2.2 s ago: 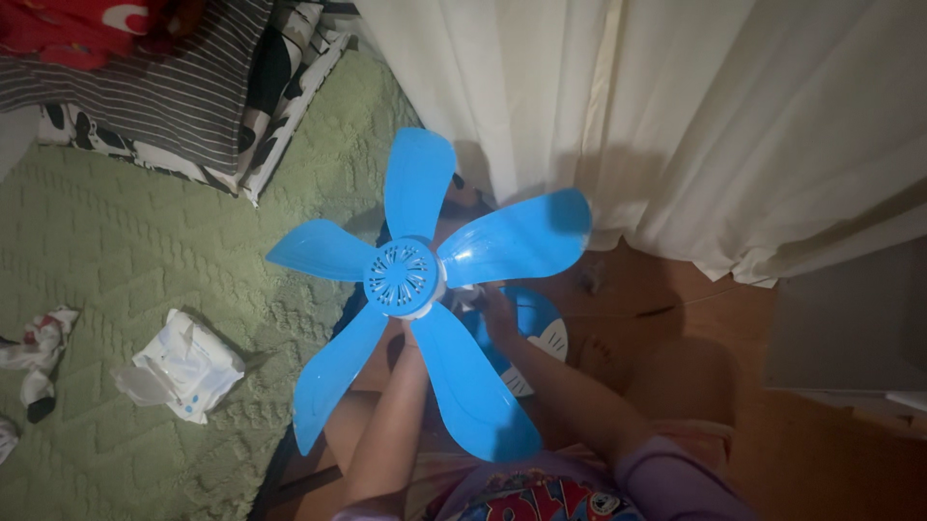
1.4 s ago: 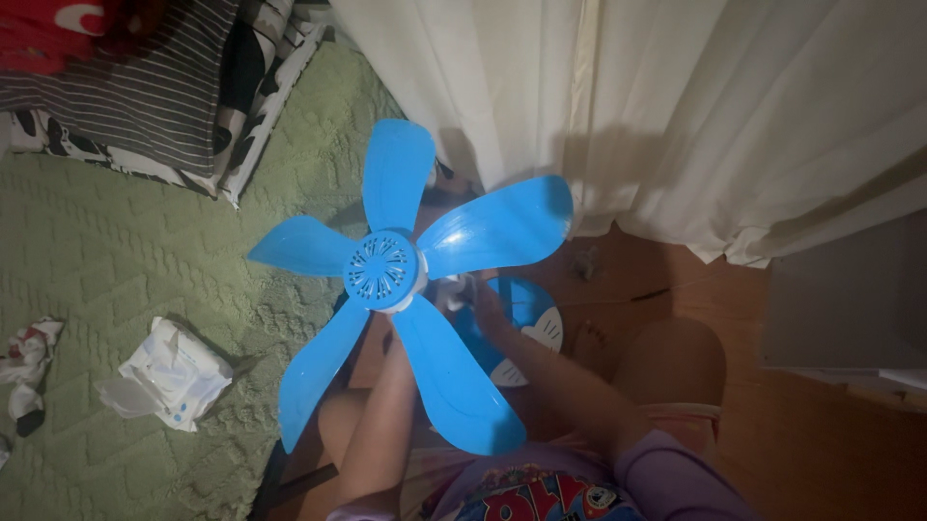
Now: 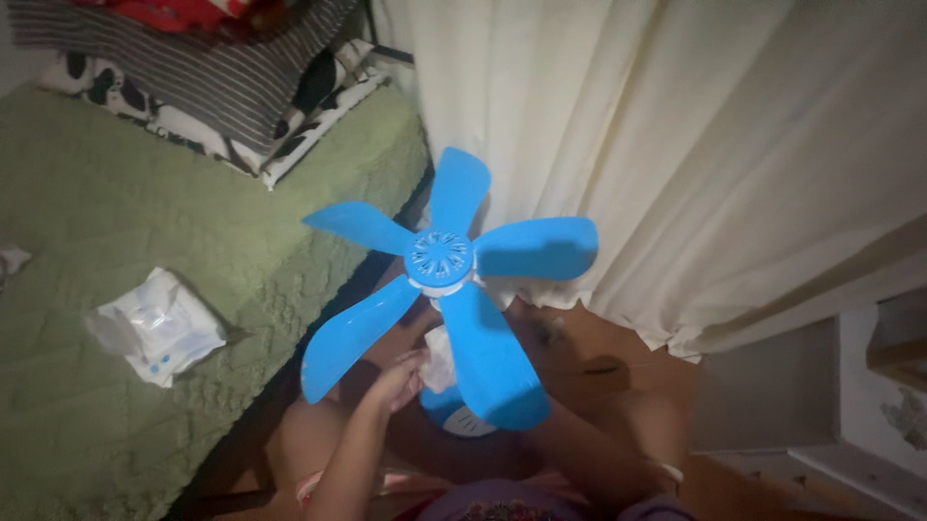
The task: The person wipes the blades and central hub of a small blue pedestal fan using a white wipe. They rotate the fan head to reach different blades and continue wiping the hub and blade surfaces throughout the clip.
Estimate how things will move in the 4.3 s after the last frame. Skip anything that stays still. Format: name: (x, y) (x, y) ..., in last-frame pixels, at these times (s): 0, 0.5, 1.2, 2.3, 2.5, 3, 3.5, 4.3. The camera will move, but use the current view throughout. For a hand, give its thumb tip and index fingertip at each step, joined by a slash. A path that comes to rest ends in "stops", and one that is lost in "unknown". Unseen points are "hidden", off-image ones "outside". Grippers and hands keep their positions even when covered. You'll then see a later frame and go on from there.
blue pedestal fan: (440, 262) (438, 257) (430, 261) (425, 277) (431, 268) (431, 265) (431, 269) (436, 272)
white wipe: (437, 359) (418, 314) (417, 305) hidden hidden (416, 315) (411, 344) (402, 391)
left hand: (420, 350)/(435, 351) (401, 314)/(403, 301) (439, 304)/(423, 273) (445, 315)/(445, 295) (445, 325)/(443, 307) (436, 285)/(425, 265) (446, 281)/(430, 265) (399, 378)/(395, 364)
right hand: (460, 338)/(453, 332) (467, 286)/(465, 280) (447, 260)/(450, 254) (441, 262)/(443, 253) (441, 261)/(443, 252) (444, 262)/(444, 252) (446, 266)/(448, 252) (517, 346)/(511, 316)

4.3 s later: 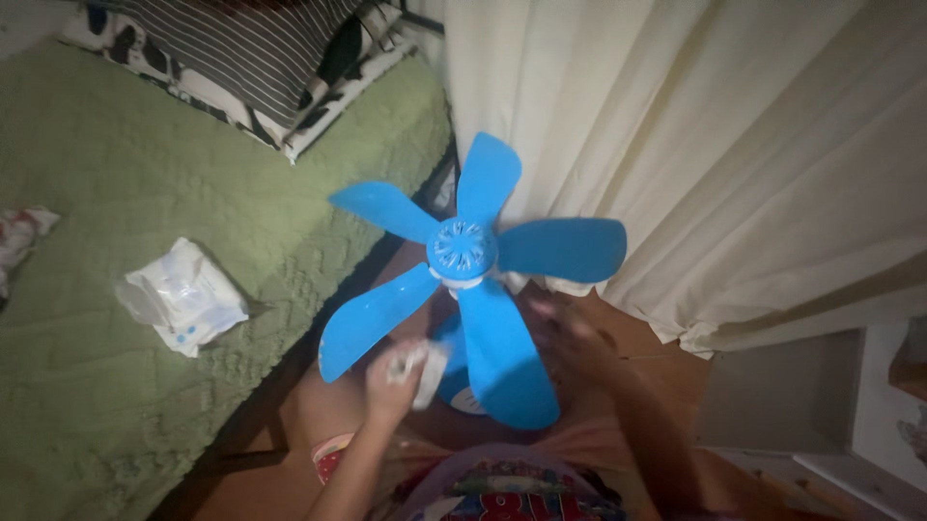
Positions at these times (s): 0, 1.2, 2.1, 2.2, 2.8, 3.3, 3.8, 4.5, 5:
white wipe: (426, 372) (469, 266) (455, 274) (454, 268) (511, 254) (591, 276) (532, 267) (513, 266) (469, 261)
left hand: (423, 359)/(419, 344) (455, 292)/(458, 245) (445, 281)/(449, 215) (445, 278)/(447, 213) (495, 302)/(491, 216) (494, 296)/(489, 224) (493, 301)/(490, 230) (495, 306)/(487, 223) (355, 334)/(346, 325)
right hand: (543, 333)/(538, 303) (479, 287)/(467, 254) (464, 288)/(455, 246) (460, 282)/(453, 237) (527, 282)/(517, 248) (586, 297)/(589, 246) (555, 253)/(559, 229) (527, 288)/(507, 272) (483, 279)/(467, 249)

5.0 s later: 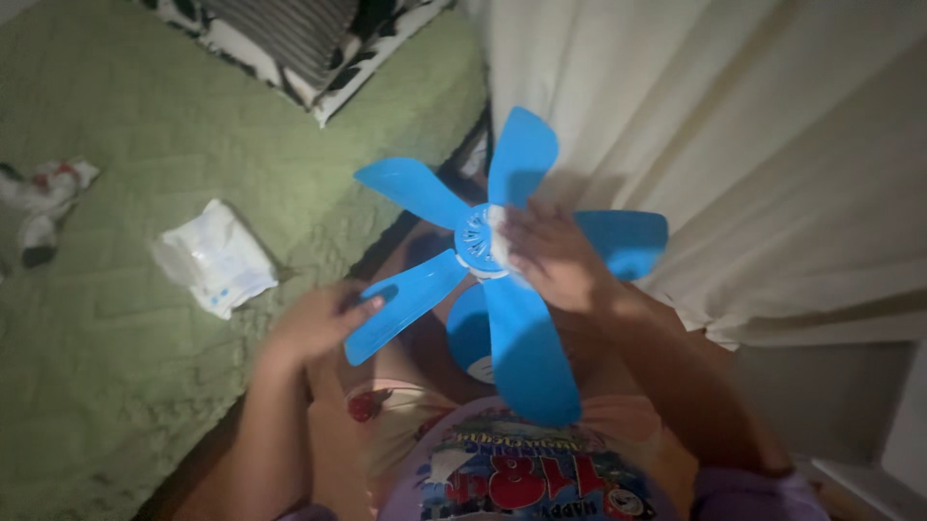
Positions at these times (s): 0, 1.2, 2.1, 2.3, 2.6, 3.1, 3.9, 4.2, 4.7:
blue pedestal fan: (490, 243) (504, 249) (504, 251) (506, 242) (509, 241) (513, 237) (505, 241) stops
white wipe: (501, 237) (435, 303) (369, 341) (379, 346) (393, 339) (403, 325) (389, 334) (374, 301) (362, 321)
left hand: (379, 305)/(369, 293) (355, 303)/(316, 270) (299, 317)/(340, 274) (322, 310)/(357, 283) (366, 319)/(364, 294) (382, 341)/(389, 361) (393, 374)/(390, 329) stops
right hand: (515, 258)/(500, 225) (421, 366)/(447, 286) (389, 385)/(361, 334) (407, 380)/(372, 352) (409, 368)/(391, 338) (418, 341)/(410, 321) (407, 394)/(379, 334) (383, 341)/(360, 293) (385, 365)/(356, 331)

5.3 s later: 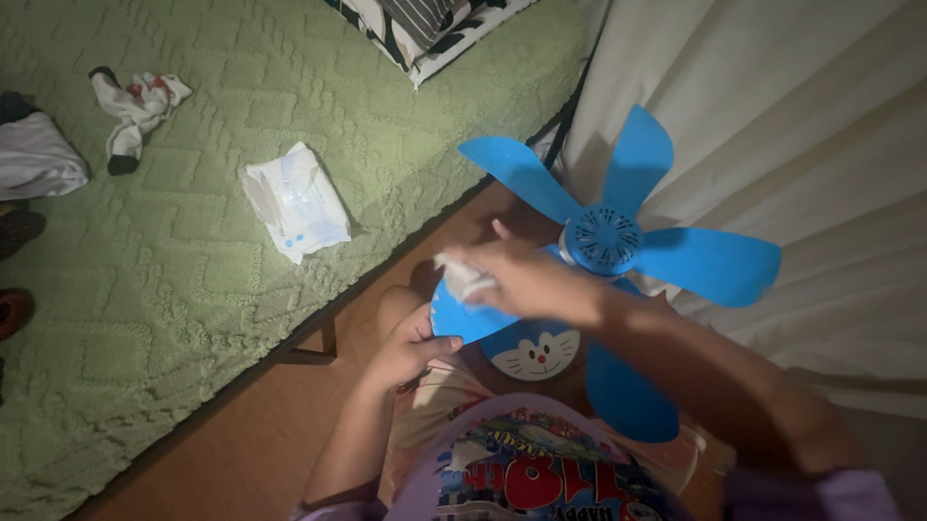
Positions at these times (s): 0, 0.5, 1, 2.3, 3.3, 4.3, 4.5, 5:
blue pedestal fan: (601, 242) (604, 246) (604, 246) (602, 245) (582, 242) (621, 259) (627, 256) (669, 268)
white wipe: (462, 276) (451, 279) (469, 273) (447, 294) (609, 240) (650, 261) (653, 260) (698, 284)
left hand: (457, 340)/(465, 314) (463, 341)/(474, 320) (461, 344)/(472, 322) (392, 300)/(459, 310) (436, 307)/(443, 282) (613, 300)/(622, 260) (634, 292)/(644, 257) (643, 286)/(652, 266)
right hand: (473, 304)/(449, 257) (448, 293)/(450, 279) (470, 287)/(467, 273) (449, 319)/(437, 272) (602, 255)/(607, 235) (633, 301)/(647, 239) (632, 299)/(651, 240) (663, 306)/(710, 253)

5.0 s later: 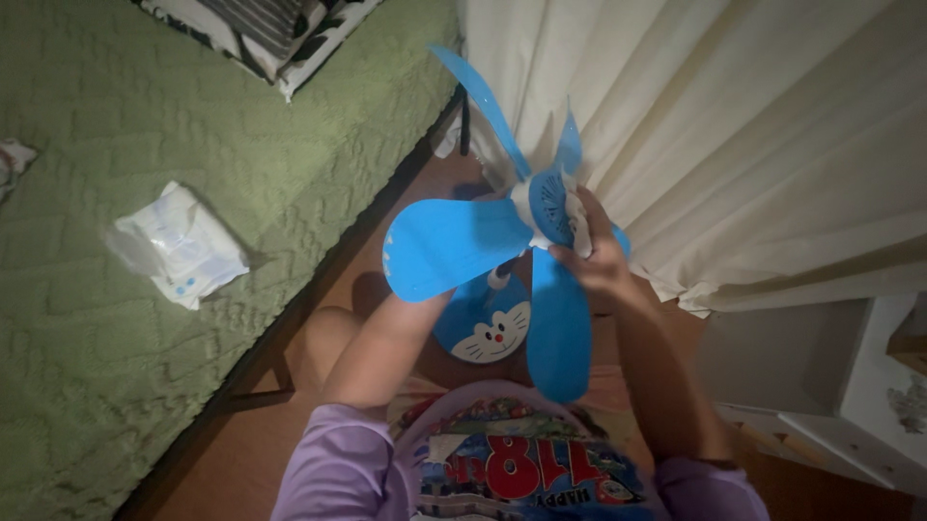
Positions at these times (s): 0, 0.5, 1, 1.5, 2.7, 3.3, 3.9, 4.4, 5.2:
blue pedestal fan: (542, 213) (554, 226) (547, 216) (544, 201) (543, 196) (537, 193) (515, 178) (476, 167) (491, 163)
white wipe: (577, 221) (596, 236) (587, 251) (630, 270) (504, 226) (515, 239) (506, 222) (540, 225) (525, 229)
left hand: (516, 235)/(520, 215) (526, 216)/(539, 203) (524, 220)/(525, 215) (505, 191)/(506, 220) (514, 253)/(508, 239) (529, 260)/(520, 244) (515, 252)/(521, 232) (510, 217)/(499, 200) (509, 185)/(519, 166)
right hand: (552, 251)/(579, 190) (592, 228)/(575, 224) (572, 258)/(573, 250) (630, 265)/(643, 245) (501, 245)/(489, 224) (517, 245)/(512, 231) (519, 237)/(507, 214) (579, 252)/(573, 226) (518, 225)/(525, 217)

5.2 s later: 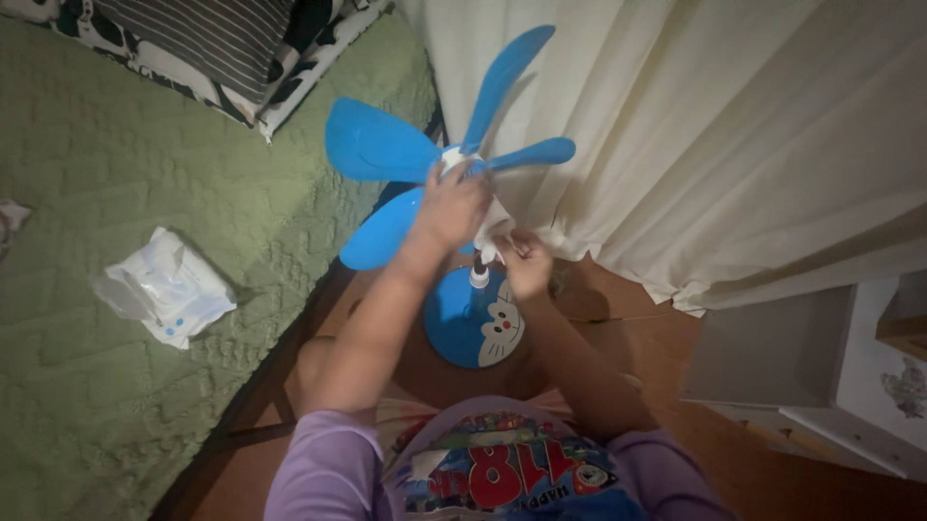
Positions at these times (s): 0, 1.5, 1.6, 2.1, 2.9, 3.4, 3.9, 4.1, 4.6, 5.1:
white wipe: (507, 242) (505, 236) (500, 239) (515, 230) (510, 241) (511, 235) (498, 237) (493, 242) (490, 249) (496, 217)
left hand: (484, 200)/(492, 181) (490, 202)/(499, 195) (491, 202)/(499, 194) (491, 203)/(501, 197) (490, 200)/(499, 195) (464, 233)/(486, 206) (474, 254)/(489, 206) (478, 245)/(486, 205) (476, 241)/(483, 201) (410, 222)/(395, 205)
right hand: (500, 238)/(506, 230) (483, 239)/(498, 229) (484, 240)/(498, 228) (519, 214)/(516, 216) (517, 219)/(511, 224) (519, 225)/(515, 216) (492, 240)/(500, 229) (484, 244)/(492, 230) (484, 252)/(488, 238) (501, 216)/(513, 203)

